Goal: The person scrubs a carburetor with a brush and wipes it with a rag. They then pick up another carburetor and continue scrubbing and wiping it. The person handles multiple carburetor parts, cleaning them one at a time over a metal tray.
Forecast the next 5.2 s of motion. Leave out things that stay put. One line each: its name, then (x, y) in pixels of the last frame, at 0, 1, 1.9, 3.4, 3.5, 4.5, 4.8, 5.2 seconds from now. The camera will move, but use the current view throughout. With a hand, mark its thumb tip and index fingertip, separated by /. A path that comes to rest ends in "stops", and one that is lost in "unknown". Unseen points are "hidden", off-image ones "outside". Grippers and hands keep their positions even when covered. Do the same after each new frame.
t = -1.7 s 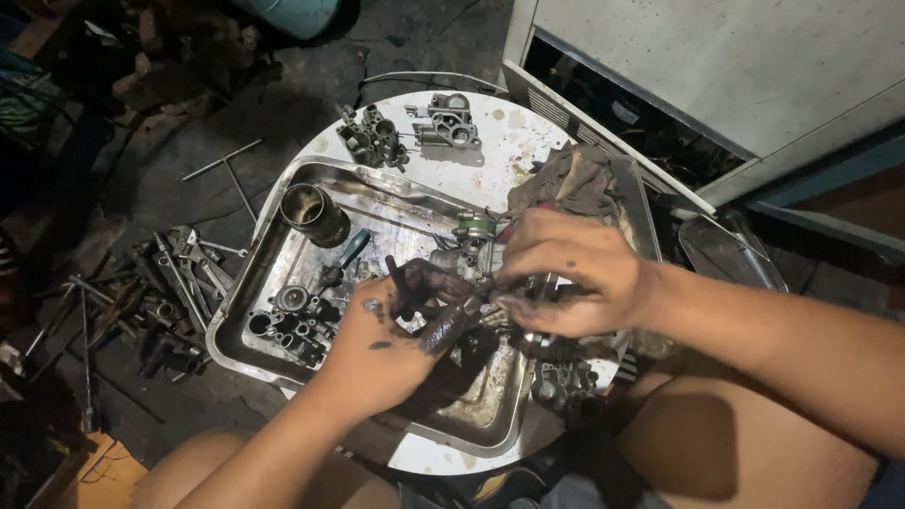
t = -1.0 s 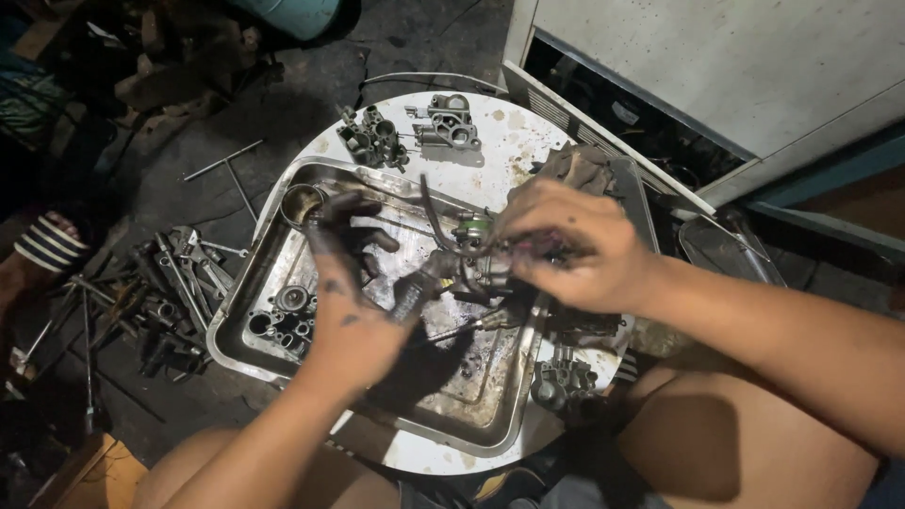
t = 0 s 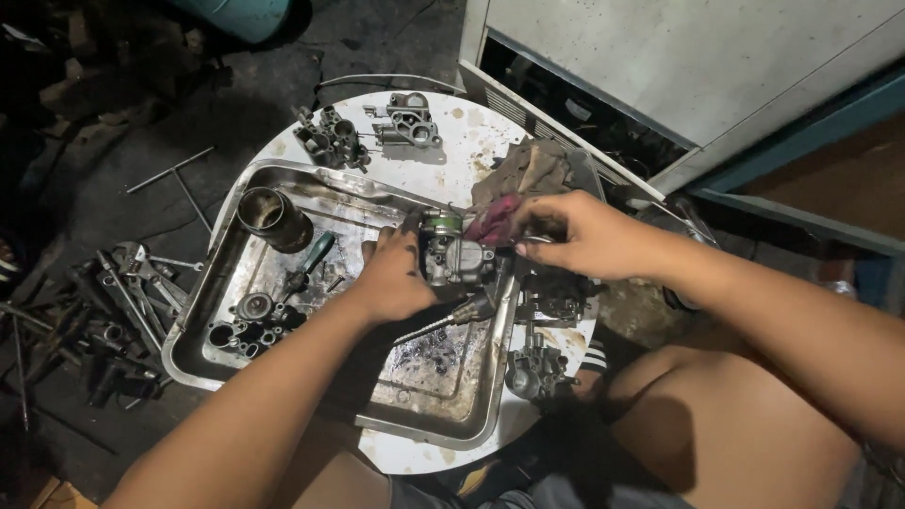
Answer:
metal carburetor with green cap: (455, 257) (458, 274) (454, 291) (444, 279) (442, 280) (436, 292) (432, 295) (433, 300)
left hand: (451, 301)/(434, 243) (414, 313)/(415, 253) (413, 293)/(400, 258) (415, 266)/(411, 275) (416, 265)/(413, 276) (416, 275)/(415, 286) (409, 289)/(407, 291) (407, 289)/(403, 286)
right hand: (523, 246)/(508, 231) (520, 268)/(505, 260) (520, 270)/(506, 267) (469, 265)/(460, 263) (467, 262)/(458, 258) (467, 286)/(454, 279) (470, 300)/(447, 281) (463, 308)/(439, 288)

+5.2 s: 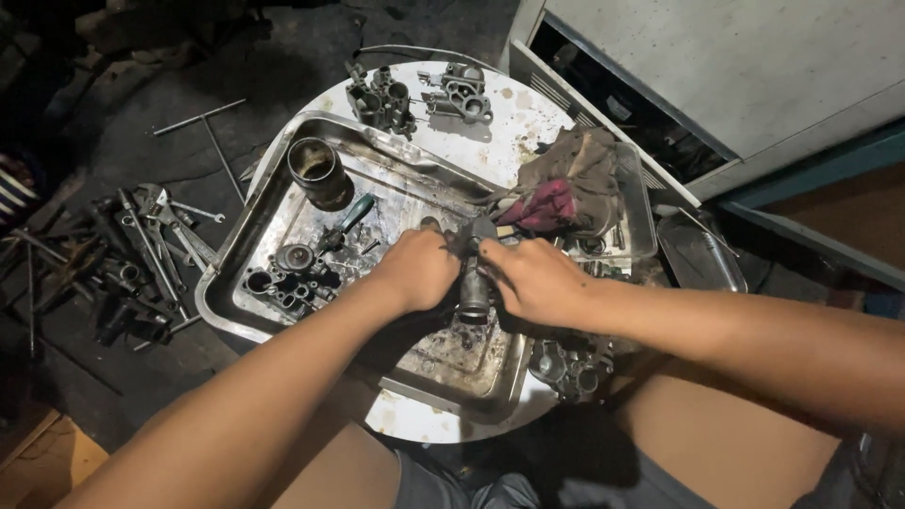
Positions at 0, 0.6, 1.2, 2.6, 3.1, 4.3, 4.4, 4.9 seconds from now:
left hand: (453, 256)/(444, 254) (452, 252)/(439, 252) (446, 246)/(438, 248) (450, 277)/(434, 260) (456, 274)/(437, 258) (455, 285)/(439, 269) (450, 284)/(435, 268) (448, 283)/(434, 275)
right hand: (502, 282)/(480, 260) (513, 286)/(496, 245) (509, 256)/(517, 234) (474, 304)/(501, 293) (471, 287)/(495, 303) (479, 291)/(500, 302) (495, 312)/(504, 299) (528, 279)/(501, 275)

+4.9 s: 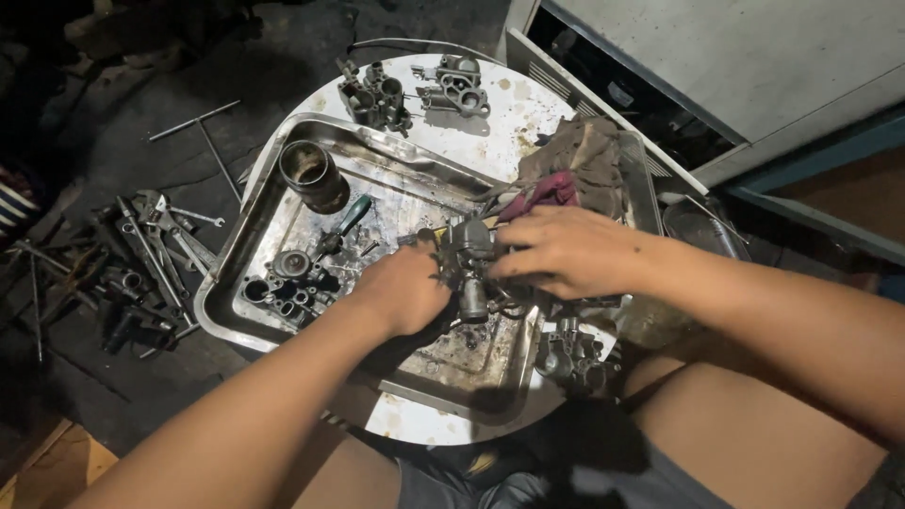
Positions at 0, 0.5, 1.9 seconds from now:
left hand: (449, 287)/(435, 278) (464, 284)/(447, 275) (452, 268)/(443, 294)
right hand: (531, 280)/(504, 277) (486, 271)/(488, 259) (537, 247)/(504, 248)

